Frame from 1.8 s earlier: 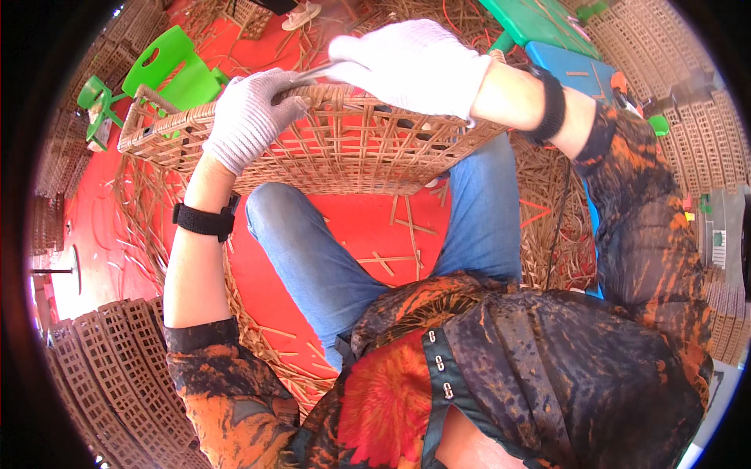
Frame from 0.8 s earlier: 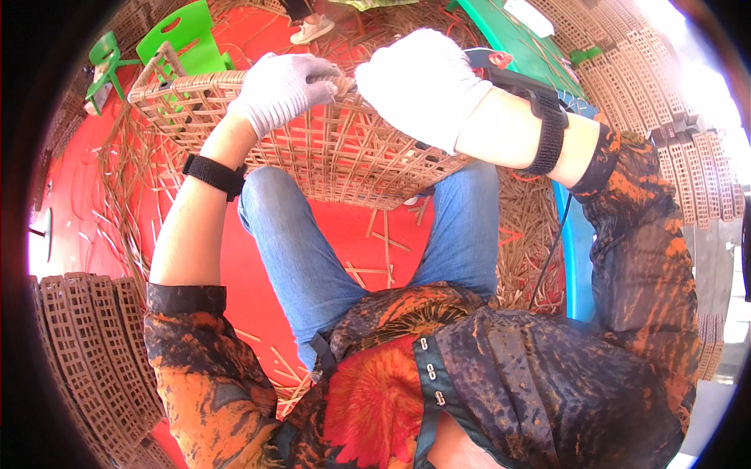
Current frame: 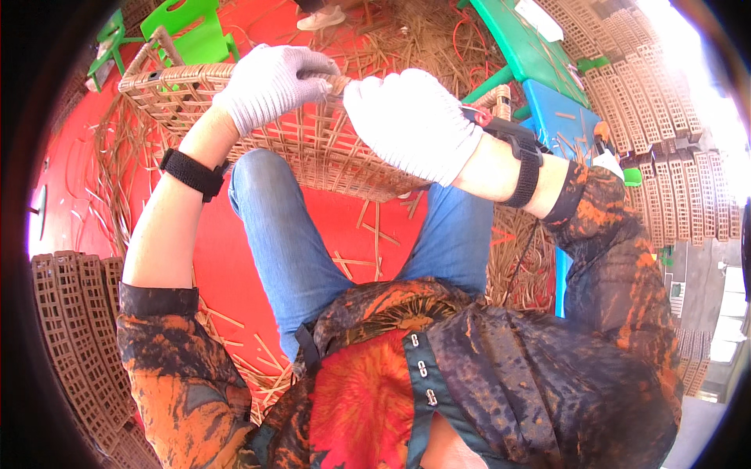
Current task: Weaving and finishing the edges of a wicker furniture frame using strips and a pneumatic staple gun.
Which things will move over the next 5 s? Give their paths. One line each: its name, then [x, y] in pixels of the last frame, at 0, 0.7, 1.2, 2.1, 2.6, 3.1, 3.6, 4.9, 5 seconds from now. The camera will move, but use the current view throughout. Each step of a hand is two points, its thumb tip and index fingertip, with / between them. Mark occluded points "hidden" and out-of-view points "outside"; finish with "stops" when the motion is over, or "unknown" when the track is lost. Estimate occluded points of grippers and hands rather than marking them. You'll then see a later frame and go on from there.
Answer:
woven wicker furniture frame: [317, 138] [330, 134] [331, 135] [330, 136] [335, 137] [337, 135] [340, 129] [342, 135] [341, 136]
metal weaving tool with red ribbon: [356, 79] [360, 83] hidden hidden hidden hidden [414, 113] hidden hidden
left hand: [331, 87]/[330, 73] [328, 88]/[332, 74] [329, 86]/[330, 72] [335, 85]/[336, 71] [337, 84]/[335, 72] [341, 84]/[344, 67] [324, 88]/[335, 70] stops
right hand: [372, 115]/[366, 100] [415, 93]/[371, 71] [404, 98]/[367, 73] [401, 103]/[369, 75] [385, 105]/[369, 84] [379, 109]/[366, 89] [446, 131]/[426, 112] [396, 97]/[377, 92] [390, 95]/[369, 89]

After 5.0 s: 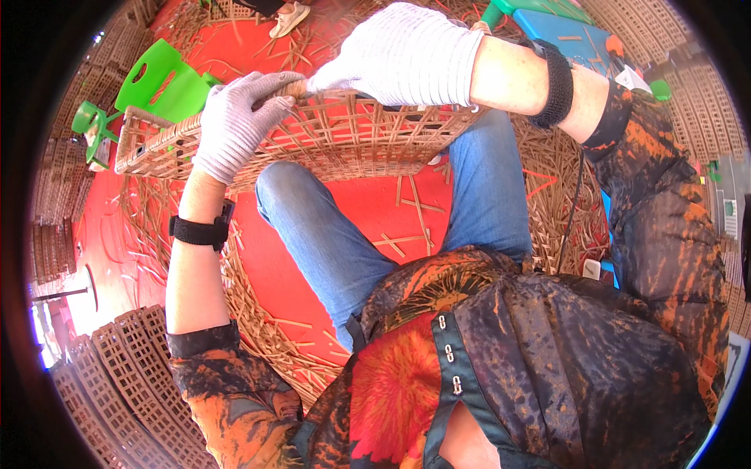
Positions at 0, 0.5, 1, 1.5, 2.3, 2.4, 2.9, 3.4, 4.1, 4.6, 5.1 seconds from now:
woven wicker furniture frame: [329, 135] [331, 137] [327, 137] [338, 121] [321, 89] [332, 97] [324, 98] [307, 99] [293, 94] [293, 97] [288, 100]
metal weaving tool with red ribbon: hidden hidden [320, 88] [583, 49] [620, 190] stops
gray pneumatic staple gun: hidden hidden hidden hidden [644, 290] [646, 248] [690, 228] [443, 12] [340, 61] [337, 62] [332, 70]
left hand: [288, 101]/[296, 79] [288, 100]/[292, 81] [289, 101]/[289, 81] [287, 81]/[286, 65] [251, 24]/[253, 27] [259, 28]/[260, 32] [291, 33]/[290, 22] [302, 30]/[301, 20] [307, 31]/[307, 20] [303, 30]/[308, 18] [297, 26]/[312, 21]
right hand: [347, 84]/[327, 86] [349, 80]/[324, 85] [351, 89]/[328, 88] [595, 71]/[593, 44] [646, 222]/[653, 222] [641, 248]/[650, 243] [689, 239]/[688, 235] [397, 84]/[405, 71] [323, 117]/[329, 95] [322, 122]/[330, 104] [318, 130]/[331, 107]

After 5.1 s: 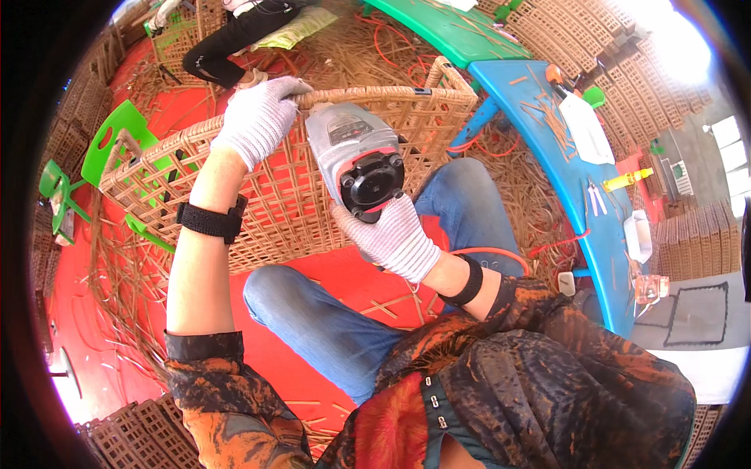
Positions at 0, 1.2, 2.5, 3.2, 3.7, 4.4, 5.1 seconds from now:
woven wicker furniture frame: [287, 182] [309, 183] [346, 186] [339, 204] [333, 207] [336, 212] [348, 208]
metal weaving tool with red ribbon: [584, 205] [584, 205] [584, 205] [468, 146] [353, 161] [388, 160] [414, 157]
gray pneumatic staple gun: [356, 155] [520, 109] [622, 258] hidden hidden hidden hidden
left hand: [294, 99]/[306, 93] [300, 125]/[305, 103] [255, 138]/[254, 133] [295, 177]/[292, 148] [304, 172]/[294, 146] [315, 157]/[296, 145] [328, 163]/[305, 155]
right hand: [335, 215]/[342, 189] [489, 139]/[471, 121] [581, 199]/[587, 198] [479, 143]/[457, 122] [393, 137]/[353, 133] [393, 121]/[364, 117] [453, 151]/[425, 137]

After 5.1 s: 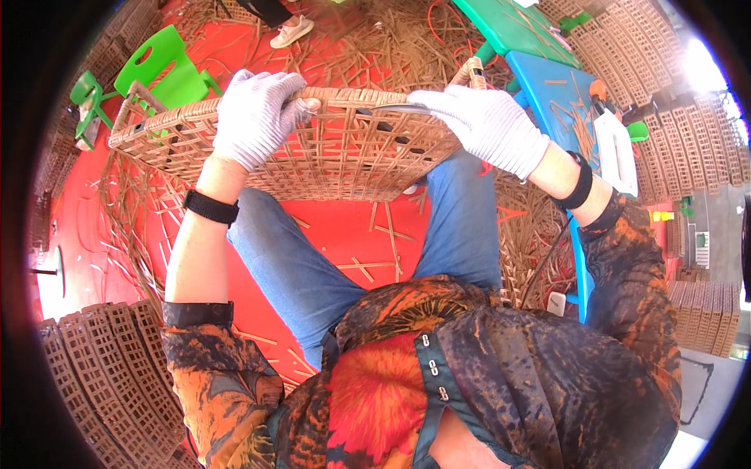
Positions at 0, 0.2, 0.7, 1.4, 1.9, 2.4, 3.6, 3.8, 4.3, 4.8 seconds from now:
woven wicker furniture frame: [323, 147] [319, 145] [305, 152] [298, 168] [316, 173] [310, 172] [306, 181] [327, 214] [317, 263] [298, 269]
metal weaving tool with red ribbon: [397, 110] [394, 112] [600, 160] [594, 209] [594, 209] [594, 209] [594, 209] [594, 209] hidden hidden
left hand: [315, 102]/[298, 92] [306, 93]/[294, 90] [173, 121]/[175, 118] [187, 116]/[183, 136] [250, 149]/[248, 116] [256, 156]/[261, 120] [251, 189]/[242, 158] [270, 253]/[246, 226] [281, 329]/[246, 302] [279, 335]/[248, 306]
right hand: [444, 115]/[416, 95] [437, 118]/[417, 97] [602, 167]/[602, 157] [341, 151]/[323, 112] [349, 131]/[331, 105] [327, 138]/[327, 116] [358, 161]/[351, 137] [372, 163]/[344, 161] [302, 211]/[309, 223] [283, 216]/[301, 220]

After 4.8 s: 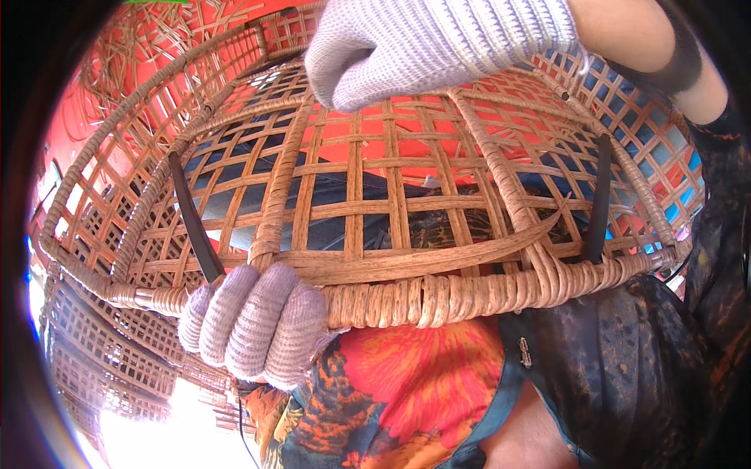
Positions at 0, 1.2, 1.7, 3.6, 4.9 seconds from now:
woven wicker furniture frame: [375, 188] [311, 187] [339, 203] [310, 15] [285, 24]
flat brown wicker strip: [428, 260] [366, 235] [300, 189] hidden hidden
left hand: [343, 309]/[290, 290] [211, 295]/[196, 261] [218, 288]/[206, 247] [181, 61]/[154, 15] [99, 120]/[136, 77]
right hand: [353, 86]/[384, 82] [315, 222]/[328, 198] [365, 233]/[373, 213] unknown

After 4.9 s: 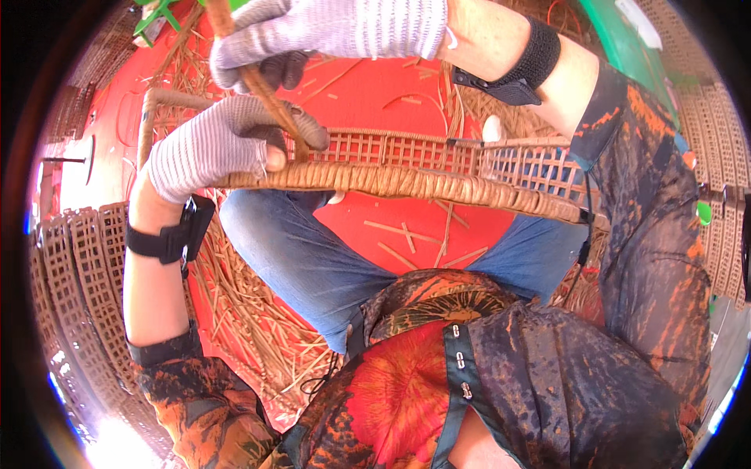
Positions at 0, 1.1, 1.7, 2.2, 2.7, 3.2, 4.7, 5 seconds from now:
woven wicker furniture frame: [375, 170] [335, 282] [348, 199] [386, 173] [378, 171] [387, 136] [377, 128] [376, 130]
flat brown wicker strip: [256, 82] [207, 232] [247, 127] [246, 87] [255, 98] [337, 61] stops
left hand: [285, 153]/[306, 150] [167, 192]/[179, 149] [250, 179]/[244, 133] [291, 161]/[314, 129] [300, 143]/[322, 116] [320, 71]/[343, 58] [320, 56]/[343, 44] [325, 57]/[342, 43]
right hand: [210, 63]/[213, 84] [231, 252]/[264, 273] [264, 125]/[269, 153] [253, 87]/[251, 110] [278, 85]/[293, 87] [356, 61]/[358, 50] [342, 51]/[348, 40] [346, 65]/[351, 54]

